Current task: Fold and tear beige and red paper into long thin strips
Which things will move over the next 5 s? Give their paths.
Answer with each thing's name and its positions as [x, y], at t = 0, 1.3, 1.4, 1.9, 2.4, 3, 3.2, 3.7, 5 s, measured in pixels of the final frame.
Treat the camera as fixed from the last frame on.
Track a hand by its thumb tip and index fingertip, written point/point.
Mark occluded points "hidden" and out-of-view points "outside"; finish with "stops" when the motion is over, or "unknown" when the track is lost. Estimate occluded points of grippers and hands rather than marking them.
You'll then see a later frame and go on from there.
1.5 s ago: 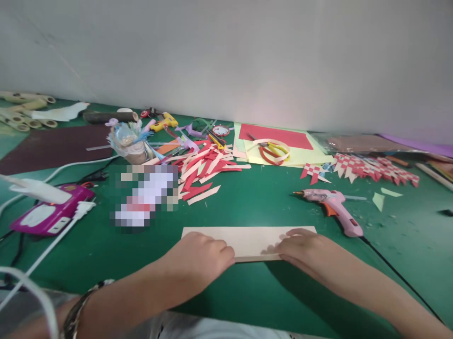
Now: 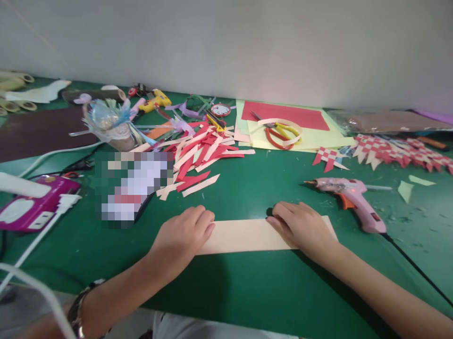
long beige paper sheet: [251, 235] [251, 235] [251, 236] [253, 235] [253, 236] [253, 237] [249, 235] [250, 236] [278, 241]
left hand: [208, 221]/[206, 226] [234, 305]/[249, 250] [234, 307]/[249, 251] [232, 314]/[250, 252] [208, 319]/[228, 250] [170, 317]/[186, 254] [164, 278]/[182, 235] [203, 228]/[210, 199] [209, 236]/[189, 250]
right hand: [271, 214]/[279, 222] [271, 216]/[278, 224] [272, 215]/[278, 223] [272, 215]/[278, 224] [273, 216]/[278, 224] [272, 217]/[279, 224] [272, 217]/[278, 224] [273, 218]/[280, 225] [238, 223]/[240, 234]

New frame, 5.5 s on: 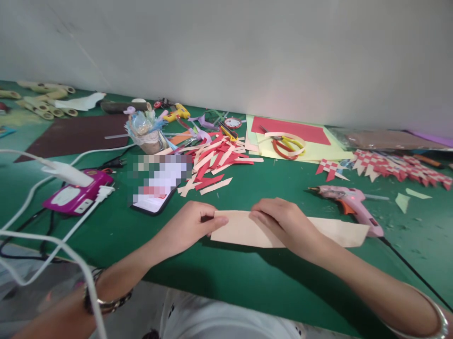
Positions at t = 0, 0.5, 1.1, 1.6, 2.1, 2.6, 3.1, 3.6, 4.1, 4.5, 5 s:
long beige paper sheet: [288, 231] [290, 234] [286, 233] [288, 233] [287, 237] [279, 235] [255, 226] [252, 226] [257, 226] [256, 226] [261, 228]
left hand: [229, 219]/[208, 235] [225, 220]/[203, 236] [222, 223]/[218, 218] [245, 295]/[257, 244] [199, 281]/[218, 237] [227, 289]/[241, 235] [250, 288]/[264, 237] unknown
right hand: [255, 211]/[254, 223] [259, 214]/[263, 223] [251, 217]/[258, 224] [253, 220]/[256, 224] [252, 218]/[260, 224] [280, 224]/[287, 234] [268, 215]/[274, 223] [298, 215]/[300, 223] [283, 289]/[270, 240] [325, 289]/[317, 247] [300, 251]/[293, 233]

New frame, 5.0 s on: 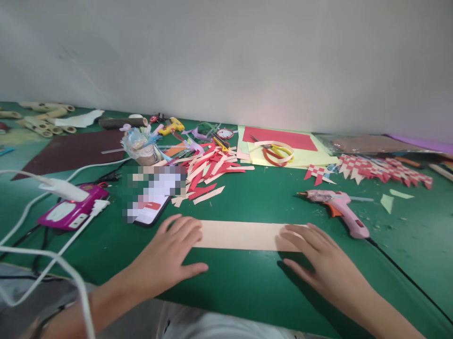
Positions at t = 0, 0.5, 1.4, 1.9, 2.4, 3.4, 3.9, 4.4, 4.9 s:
long beige paper sheet: [251, 235] [255, 232] [248, 233] [244, 246] [244, 249] [261, 256] [235, 236] [252, 251] [283, 242]
left hand: [205, 268]/[201, 244] [236, 235]/[230, 242] [212, 224]/[211, 231] [236, 231]/[234, 236] [229, 230]/[220, 242] [267, 244]/[247, 256] [225, 223]/[226, 232] [252, 238]/[246, 243] [174, 199]/[173, 209]
right hand: [289, 257]/[282, 239] [258, 245]/[259, 243] [339, 220]/[337, 233] [263, 238]/[270, 250] [271, 241]/[279, 257] [284, 244]/[284, 258] [316, 217]/[318, 230] [263, 242]/[276, 257] [311, 240]/[327, 261]

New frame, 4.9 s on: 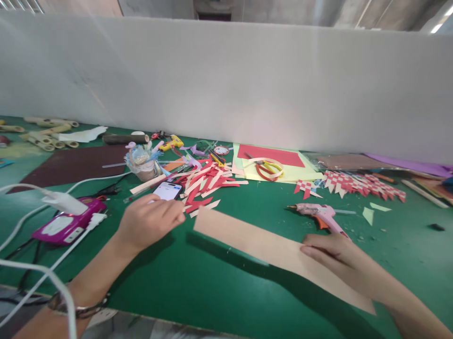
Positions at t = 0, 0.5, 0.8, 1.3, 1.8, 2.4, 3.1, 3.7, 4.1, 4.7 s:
long beige paper sheet: [277, 252] [268, 267] [254, 280] [240, 275] [282, 270] [255, 251] [252, 258] [249, 269] [248, 245] [237, 255]
left hand: [178, 210]/[176, 220] [246, 256]/[242, 261] [257, 261]/[247, 276] [225, 255]/[214, 273] [155, 202]/[172, 189] [248, 240]/[246, 252] [266, 274]/[234, 264] [243, 246]/[245, 246] [235, 282]/[238, 262] [226, 229]/[223, 247]
right hand: [302, 249]/[318, 270] [292, 265]/[297, 279] [269, 259]/[273, 277] [310, 247]/[305, 250] [299, 268]/[304, 284] [267, 249]/[272, 266] [268, 256]/[258, 251] [262, 274]/[255, 271] [264, 266]/[252, 266] [273, 245]/[245, 244]

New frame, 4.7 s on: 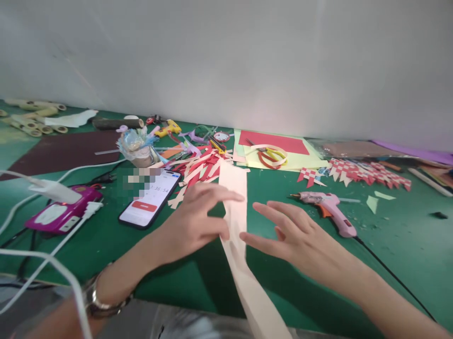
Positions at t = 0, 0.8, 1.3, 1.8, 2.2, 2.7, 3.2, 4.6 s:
long beige paper sheet: [237, 247] [243, 237] stops
left hand: [226, 220]/[222, 238] [230, 256]/[235, 242] [232, 255]/[223, 260] [225, 243]/[214, 250] [225, 241]/[213, 248] [199, 245]/[195, 253] [227, 275]/[241, 254] [208, 319]/[217, 254]
right hand: [274, 235]/[245, 235] [263, 260]/[256, 258] [256, 253]/[255, 254] [257, 243]/[261, 250] [256, 241]/[262, 248] [256, 240]/[262, 248] [255, 242]/[262, 248] [293, 241]/[294, 243]

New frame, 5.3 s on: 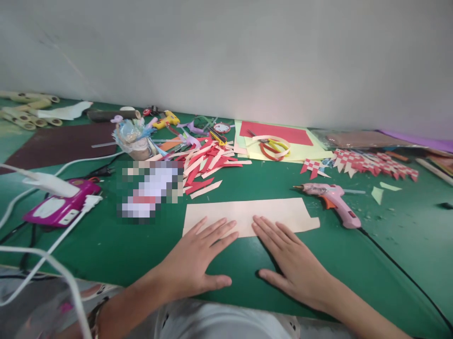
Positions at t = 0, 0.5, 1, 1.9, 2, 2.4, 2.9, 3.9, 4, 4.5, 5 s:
long beige paper sheet: [248, 218] [248, 219] [249, 218] [239, 235] [232, 243] [210, 247] [251, 248] [293, 247] [281, 252] [256, 265] [236, 258]
left hand: [231, 287]/[239, 234] [180, 285]/[192, 240] [214, 243]/[213, 231] [215, 232]/[201, 241] [205, 236]/[191, 247] [184, 241]/[170, 256] [231, 231]/[222, 239] [162, 205]/[162, 216] [171, 207]/[176, 211] [254, 244]/[233, 255] [232, 244]/[217, 254]
right hand: [260, 271]/[252, 227] [304, 266]/[299, 229] [259, 233]/[253, 229] [265, 223]/[268, 237] [278, 226]/[282, 241] [337, 224]/[333, 228] [259, 228]/[261, 237] [295, 227]/[306, 246] [290, 231]/[298, 248] [269, 237]/[274, 256] [312, 218]/[303, 215]

